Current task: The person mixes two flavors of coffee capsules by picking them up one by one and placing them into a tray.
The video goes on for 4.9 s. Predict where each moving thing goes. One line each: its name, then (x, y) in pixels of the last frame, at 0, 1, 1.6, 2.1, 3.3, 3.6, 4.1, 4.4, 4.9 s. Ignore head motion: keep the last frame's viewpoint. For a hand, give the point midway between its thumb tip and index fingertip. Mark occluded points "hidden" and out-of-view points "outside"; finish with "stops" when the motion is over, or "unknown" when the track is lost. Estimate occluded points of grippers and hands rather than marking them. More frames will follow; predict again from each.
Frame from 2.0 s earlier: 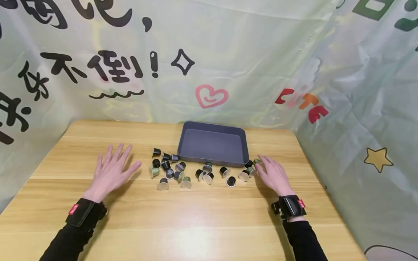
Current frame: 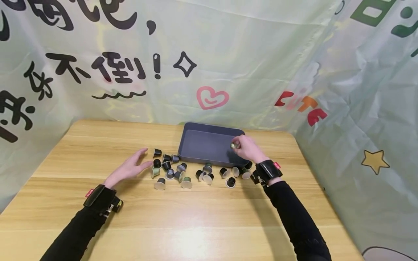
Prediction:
black coffee capsule: (157, 153) (157, 153) (157, 153) (157, 153) (155, 148) (158, 145) (175, 143) (184, 145) (188, 151)
left hand: (152, 156) (151, 156) (154, 153) (161, 149) (161, 148) (163, 144) (180, 142) (190, 146) (174, 147)
right hand: (236, 147) (232, 147) (265, 149) (268, 157) (268, 159) (267, 160) stops

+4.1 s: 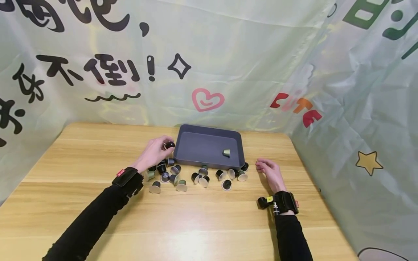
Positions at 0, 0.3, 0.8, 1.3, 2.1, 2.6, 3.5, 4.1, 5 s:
black coffee capsule: (170, 145) (179, 148) (183, 154) stops
black coffee capsule: (245, 167) (245, 167) (245, 167) (245, 167) (246, 165) (246, 166) (252, 165) (245, 156) (235, 161)
left hand: (175, 145) (186, 148) (169, 150) (156, 157) (155, 159) stops
right hand: (263, 161) (263, 162) (261, 162) (252, 163) (248, 164) (247, 165) (257, 159) (248, 153) (254, 158)

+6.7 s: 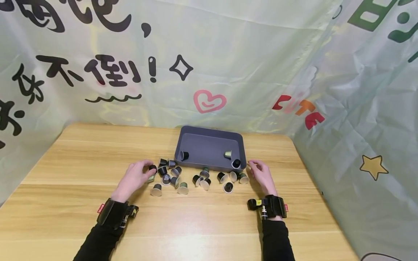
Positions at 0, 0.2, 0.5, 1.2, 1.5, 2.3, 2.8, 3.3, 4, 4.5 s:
black coffee capsule: (152, 168) (152, 168) (152, 168) (151, 167) (150, 166) (157, 157) (184, 155) (204, 160) stops
left hand: (157, 168) (157, 168) (156, 167) (154, 163) (152, 161) (161, 152) (190, 153) (182, 152) (155, 172) (153, 178)

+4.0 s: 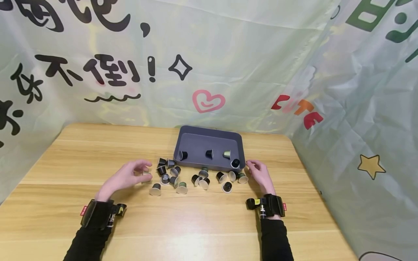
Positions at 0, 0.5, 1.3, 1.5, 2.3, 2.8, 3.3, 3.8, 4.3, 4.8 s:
green coffee capsule: (146, 175) (146, 175) (147, 176) (146, 176) (149, 168) (155, 161) (164, 157) (177, 153) (182, 158) (180, 156)
left hand: (154, 172) (152, 177) (150, 180) (149, 179) (154, 170) (164, 163) (176, 159) (187, 155) (184, 153) (158, 158)
right hand: (251, 163) (251, 163) (251, 163) (251, 163) (251, 163) (251, 163) (251, 163) (251, 163) (252, 167) (250, 171)

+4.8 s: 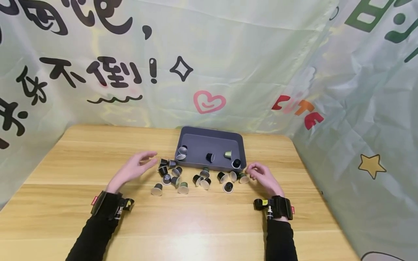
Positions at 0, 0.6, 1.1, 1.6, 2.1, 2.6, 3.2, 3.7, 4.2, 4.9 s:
green coffee capsule: (243, 178) (243, 178) (245, 179) (246, 178) (253, 170) (255, 157) hidden hidden (226, 162) (226, 162)
right hand: (251, 172) (247, 178) (246, 180) (245, 181) (253, 170) (255, 157) (237, 157) (235, 159) (247, 155) (252, 162)

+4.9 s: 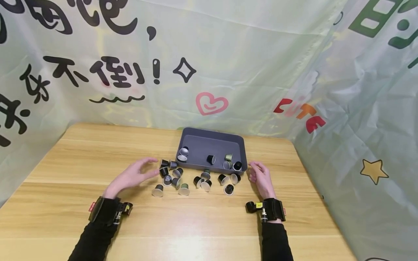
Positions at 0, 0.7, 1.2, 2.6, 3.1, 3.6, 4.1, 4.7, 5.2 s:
dark coffee capsule: (158, 191) (158, 191) (159, 189) (157, 188) (157, 186) (158, 177) (167, 168) (174, 168) (176, 170)
left hand: (161, 167) (167, 192) (166, 194) (165, 192) (165, 189) (166, 180) (175, 169) (182, 168) (183, 169)

